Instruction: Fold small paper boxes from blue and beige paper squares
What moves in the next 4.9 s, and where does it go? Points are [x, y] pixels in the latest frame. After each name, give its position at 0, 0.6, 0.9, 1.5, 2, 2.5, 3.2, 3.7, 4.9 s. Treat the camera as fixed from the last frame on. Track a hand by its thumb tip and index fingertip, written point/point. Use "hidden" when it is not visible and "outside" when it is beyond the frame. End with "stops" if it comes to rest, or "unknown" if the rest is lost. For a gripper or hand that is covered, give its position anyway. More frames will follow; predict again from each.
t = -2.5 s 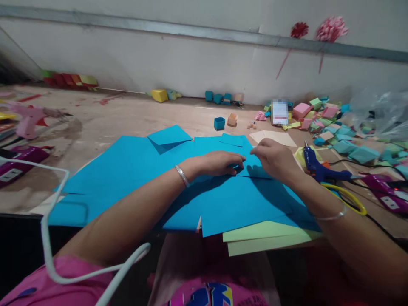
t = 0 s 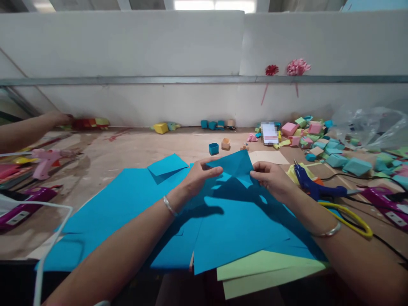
creased blue paper square: [235, 167] [237, 174] [241, 174] [232, 173] [235, 174] [235, 178] [233, 180] [237, 188] [249, 192]
left hand: [225, 168]/[226, 167] [229, 171]/[228, 167] [231, 177]/[231, 171] [218, 179]/[224, 170] [225, 166]/[230, 167] [230, 174]/[230, 175] [229, 171]/[225, 181] [233, 176]/[231, 184] [239, 177]/[235, 180]
right hand: [249, 174]/[252, 173] [245, 176]/[243, 169] [247, 175]/[245, 171] [248, 179]/[241, 167] [247, 174]/[244, 176] [245, 177]/[244, 178] [244, 179]/[242, 181] [242, 179]/[238, 174] [253, 168]/[253, 175]

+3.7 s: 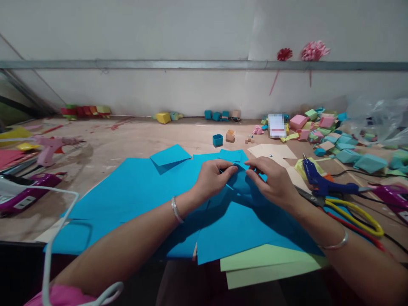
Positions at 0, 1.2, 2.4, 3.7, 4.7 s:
creased blue paper square: [242, 181] [255, 186] [248, 228] [255, 177] [239, 180]
left hand: [238, 169]/[236, 177] [246, 170]/[241, 173] [250, 205]/[249, 187] [236, 179]/[251, 172] [225, 179]/[226, 180]
right hand: [248, 172]/[244, 167] [261, 161]/[260, 168] [243, 195]/[257, 201] unknown

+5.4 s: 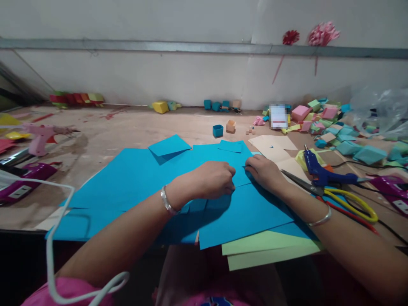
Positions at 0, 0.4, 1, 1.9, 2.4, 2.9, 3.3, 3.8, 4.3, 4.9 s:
creased blue paper square: [240, 172] [239, 172] [243, 172] [237, 182] [238, 175] [232, 168] [238, 161] [240, 156] [243, 159] [245, 161]
left hand: [232, 190]/[225, 195] [227, 191]/[220, 195] [225, 195]/[229, 194] [230, 145]/[232, 152] [245, 173]/[251, 153] [232, 159]/[236, 152] [233, 155]/[237, 150] unknown
right hand: [247, 167]/[247, 168] [245, 171]/[252, 162] [256, 165]/[248, 159] [251, 168]/[251, 175] [248, 177]/[245, 186] [255, 165]/[248, 173] [251, 167]/[247, 167] [252, 157]/[256, 161] [257, 152]/[261, 147] [258, 152]/[261, 158]

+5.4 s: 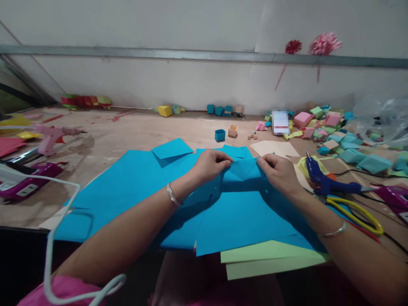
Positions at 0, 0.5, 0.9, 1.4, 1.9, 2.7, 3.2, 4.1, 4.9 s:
creased blue paper square: [244, 170] [239, 176] [240, 177] [242, 176] [242, 177] [239, 178] [246, 178] [246, 178] [243, 177]
left hand: [229, 163]/[233, 163] [226, 173]/[231, 170] [226, 173]/[235, 176] [226, 174]/[242, 183] [232, 177]/[241, 181] [231, 177]/[242, 181] [236, 184]/[246, 178] stops
right hand: [258, 159]/[262, 169] [250, 168]/[254, 175] [249, 171]/[253, 175] [249, 171]/[253, 174] [249, 171]/[253, 174] [243, 186]/[242, 188] [260, 185]/[255, 189] [252, 197]/[250, 199] [233, 198]/[234, 196]

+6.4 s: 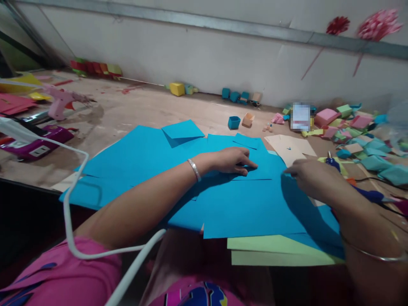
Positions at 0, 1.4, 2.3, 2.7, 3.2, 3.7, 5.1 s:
creased blue paper square: [254, 170] [261, 157] [258, 154] [271, 142] [256, 144] [259, 144] [252, 146]
left hand: [246, 174]/[257, 169] [254, 165]/[257, 151] [243, 127]/[244, 137] [254, 140]/[247, 148] [249, 153]/[253, 147] [250, 162]/[254, 153] [252, 157]/[255, 150]
right hand: [293, 173]/[278, 170] [289, 147]/[282, 146] [280, 160]/[275, 165] [276, 166]/[270, 171] [272, 160]/[265, 157] [264, 164]/[263, 163] [268, 161]/[261, 163]

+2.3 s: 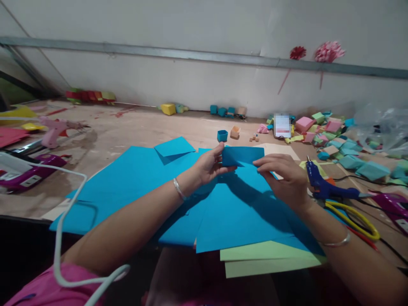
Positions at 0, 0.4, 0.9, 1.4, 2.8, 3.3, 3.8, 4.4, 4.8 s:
creased blue paper square: [244, 163] [252, 152] [241, 154] [244, 154] [238, 156] [238, 176] stops
left hand: [228, 140]/[231, 149] [239, 151]/[233, 159] [236, 163]/[239, 157] [238, 171]/[240, 163] [239, 167]/[241, 160] [232, 211]/[237, 199] [235, 205]/[240, 198] stops
right hand: [262, 168]/[259, 173] [259, 173]/[253, 178] [257, 167]/[251, 165] [250, 172]/[249, 172] [253, 169]/[248, 172] [254, 194]/[249, 195] [255, 199]/[247, 194] [258, 199]/[247, 188] [257, 199]/[245, 187]

